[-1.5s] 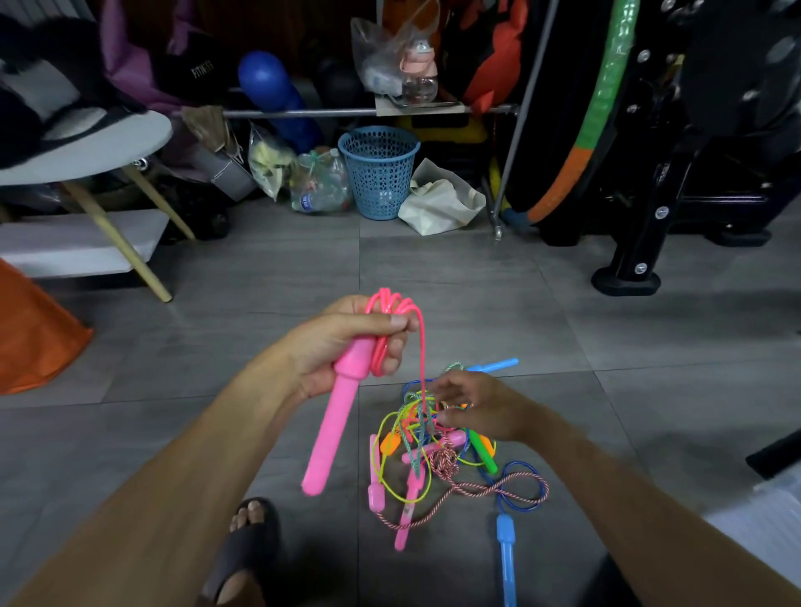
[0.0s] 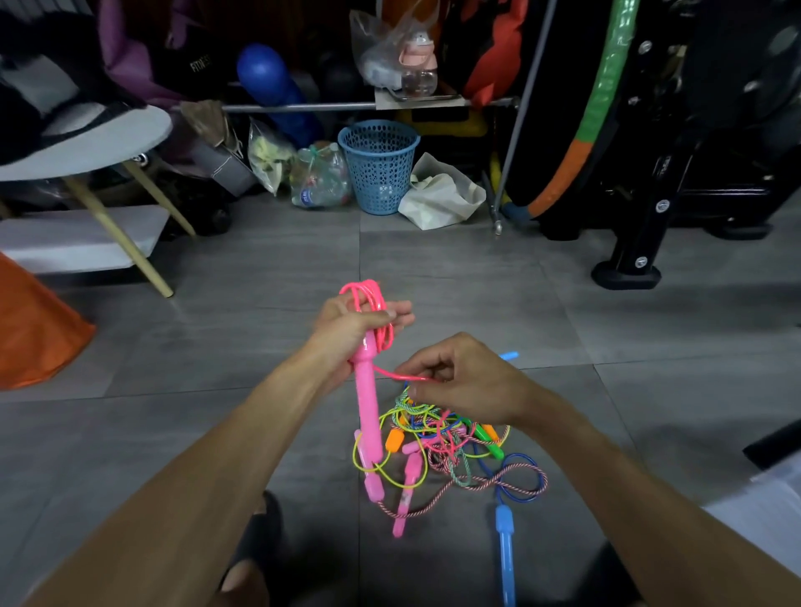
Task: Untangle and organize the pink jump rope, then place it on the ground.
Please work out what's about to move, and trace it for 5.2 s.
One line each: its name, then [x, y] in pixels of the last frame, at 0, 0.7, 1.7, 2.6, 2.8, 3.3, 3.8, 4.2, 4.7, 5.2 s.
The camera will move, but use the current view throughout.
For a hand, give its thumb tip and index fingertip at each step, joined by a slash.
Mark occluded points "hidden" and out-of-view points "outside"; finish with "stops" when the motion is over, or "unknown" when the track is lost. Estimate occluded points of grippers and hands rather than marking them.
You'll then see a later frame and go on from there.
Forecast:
pink jump rope: [367, 330] [391, 373] [362, 326] [398, 379] [405, 378] [361, 324] [352, 322] [378, 325] [400, 364] [376, 336]
left hand: [392, 320]/[399, 304] [430, 384]/[435, 381] [363, 268]/[393, 268] [452, 358]/[447, 384] [450, 381]/[465, 391] [377, 278]/[402, 273] [376, 306]/[376, 287] [423, 335]/[411, 348] [447, 347]/[454, 367] [411, 299]/[413, 310]
right hand: [410, 392]/[391, 386] [442, 352]/[458, 335] [491, 353]/[496, 341] [444, 347]/[455, 328] [438, 337]/[461, 328] [491, 328]/[484, 342] [462, 351]/[465, 366] [443, 369]/[437, 370] [449, 318]/[484, 333] [487, 362]/[499, 360]

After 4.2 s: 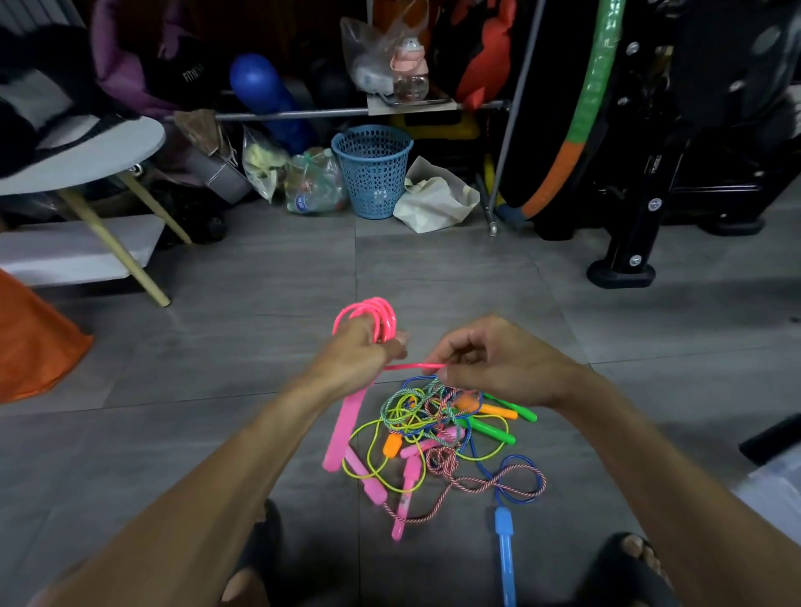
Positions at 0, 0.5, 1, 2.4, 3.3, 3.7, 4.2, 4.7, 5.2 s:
pink jump rope: [369, 332] [392, 370] [368, 343] [387, 379] [351, 362] [356, 360] [367, 340] [388, 364] [397, 371]
left hand: [414, 341]/[404, 353] [437, 353]/[445, 372] [398, 307]/[402, 317] [411, 400]/[413, 398] [383, 347]/[380, 352] [394, 339]/[389, 340] [391, 311]/[400, 290] [418, 357]/[414, 369] [423, 384]/[429, 382]
right hand: [434, 374]/[427, 376] [440, 323]/[474, 338] [480, 366]/[491, 363] [451, 355]/[437, 336] [475, 310]/[476, 312] [495, 317]/[480, 314] [444, 381]/[422, 377] [435, 377]/[423, 344] [451, 330]/[452, 336]

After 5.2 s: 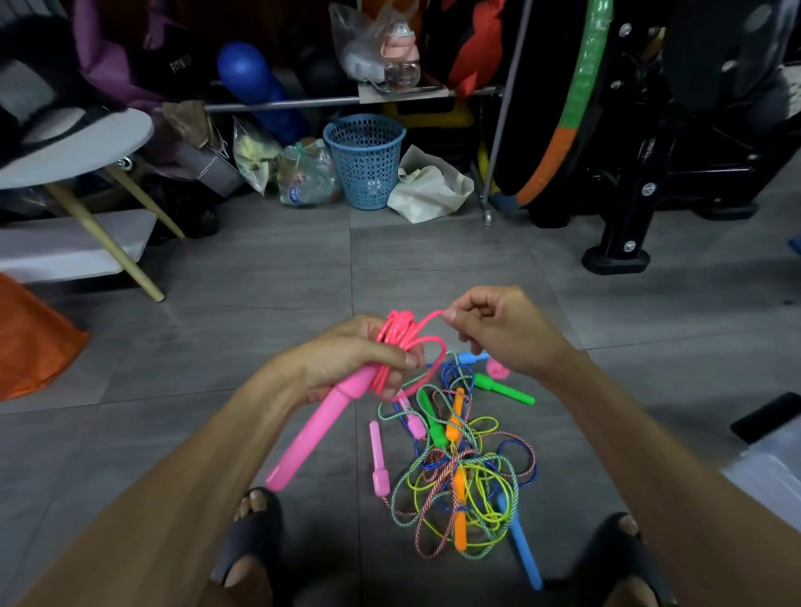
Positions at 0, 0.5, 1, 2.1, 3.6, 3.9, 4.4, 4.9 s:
pink jump rope: [390, 355] [406, 372] [421, 369] [421, 371] [412, 331] [410, 347] [405, 350] [427, 336]
left hand: [416, 368]/[422, 366] [418, 377]/[430, 376] [413, 377]/[417, 371] [423, 341]/[412, 370] [399, 312]/[392, 326] [400, 324]/[405, 343] [391, 330]/[390, 346] [418, 321]/[426, 335]
right hand: [444, 315]/[445, 320] [425, 373]/[400, 309] [434, 353]/[439, 363] [516, 321]/[505, 335] [450, 369]/[450, 354] [451, 357]/[451, 377] [467, 346]/[472, 333] [525, 287]/[513, 296]

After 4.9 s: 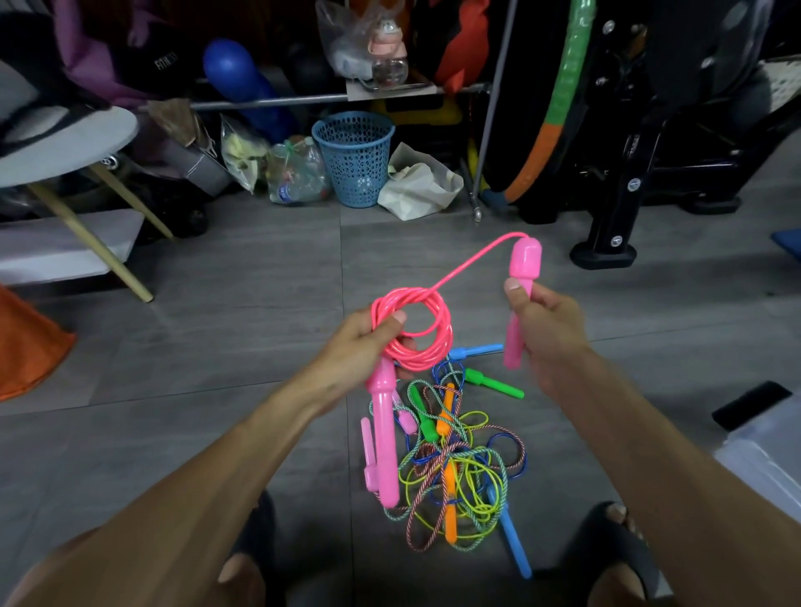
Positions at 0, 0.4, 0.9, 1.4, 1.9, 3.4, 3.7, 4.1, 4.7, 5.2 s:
pink jump rope: [412, 330] [424, 339] [424, 333] [422, 331] [400, 328] [408, 333] [410, 332] [431, 328] [291, 337] [243, 353]
left hand: [403, 316]/[411, 329] [420, 317]/[429, 338] [415, 308]/[431, 313] [410, 308]/[414, 307] [392, 306]/[390, 312] [403, 317]/[409, 335] [401, 315]/[400, 328] [428, 321]/[427, 329] [283, 327]/[286, 336] [251, 357]/[244, 350]
right hand: [507, 281]/[497, 289] [490, 290]/[489, 296] [444, 305]/[438, 286] [452, 302]/[452, 286] [438, 363]/[451, 321] [435, 342]/[443, 306] [499, 304]/[504, 315] [483, 295]/[471, 303] [295, 326]/[300, 331] [255, 345]/[262, 353]

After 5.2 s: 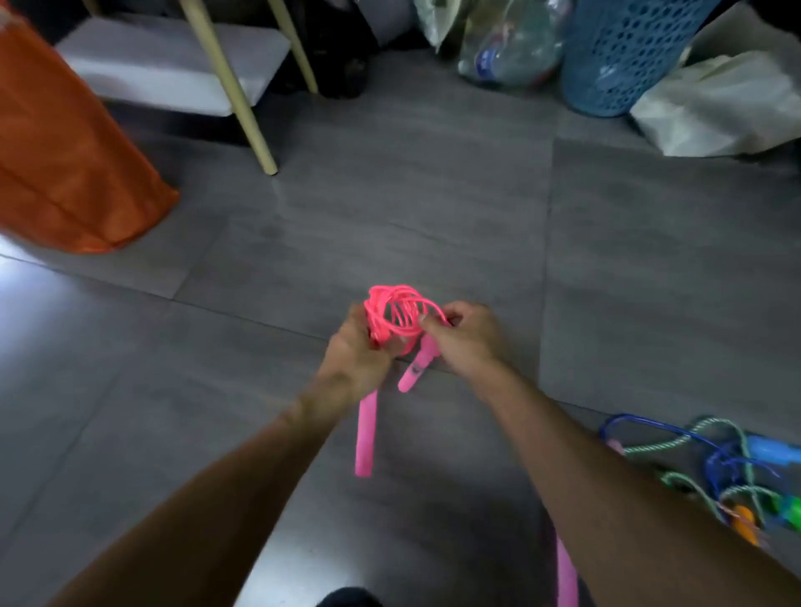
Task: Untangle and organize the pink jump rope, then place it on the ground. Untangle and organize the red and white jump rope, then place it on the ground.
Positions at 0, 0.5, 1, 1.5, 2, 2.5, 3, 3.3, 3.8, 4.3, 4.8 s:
pink jump rope: [398, 318] [361, 331] [368, 342] stops
red and white jump rope with pink handles: [567, 569] [567, 569] [567, 569] [532, 538] [610, 545] [675, 452] [644, 444] [670, 467] [634, 478] [702, 526] [627, 445]
left hand: [414, 335]/[397, 311] [352, 358]/[346, 359] [542, 543]/[517, 504] [607, 589]/[592, 545] outside/[777, 521] unknown
right hand: [422, 312]/[429, 330] [384, 302]/[397, 313] [568, 487]/[577, 476] outside outside unknown

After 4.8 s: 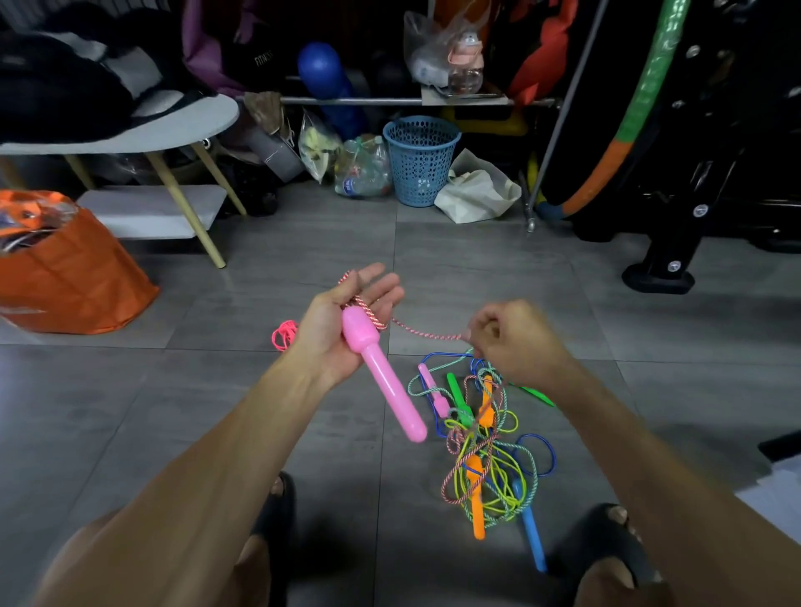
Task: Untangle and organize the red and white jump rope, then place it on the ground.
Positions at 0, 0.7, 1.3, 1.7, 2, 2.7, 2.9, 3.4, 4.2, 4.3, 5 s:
red and white jump rope with pink handles: [367, 323] [405, 363] [359, 326] [334, 312] [355, 315] [414, 358] [391, 342] [353, 318] [391, 368] [393, 361] [354, 333]
left hand: [363, 274]/[385, 270] [427, 329]/[438, 356] [357, 276]/[386, 276] [319, 267]/[341, 257] [355, 278]/[363, 264] [446, 353]/[468, 358] [411, 313]/[444, 321] [350, 271]/[368, 268] [417, 350]/[410, 375] [429, 352]/[424, 369] [363, 291]/[378, 297]
right hand: [468, 330]/[468, 340] [464, 305]/[461, 291] [466, 345]/[470, 333] [464, 317]/[461, 328] [428, 363]/[431, 379] [439, 308]/[464, 313] [458, 321]/[470, 315] [472, 344]/[471, 349] [482, 315]/[491, 316] [481, 306]/[496, 312] [506, 288]/[503, 300]

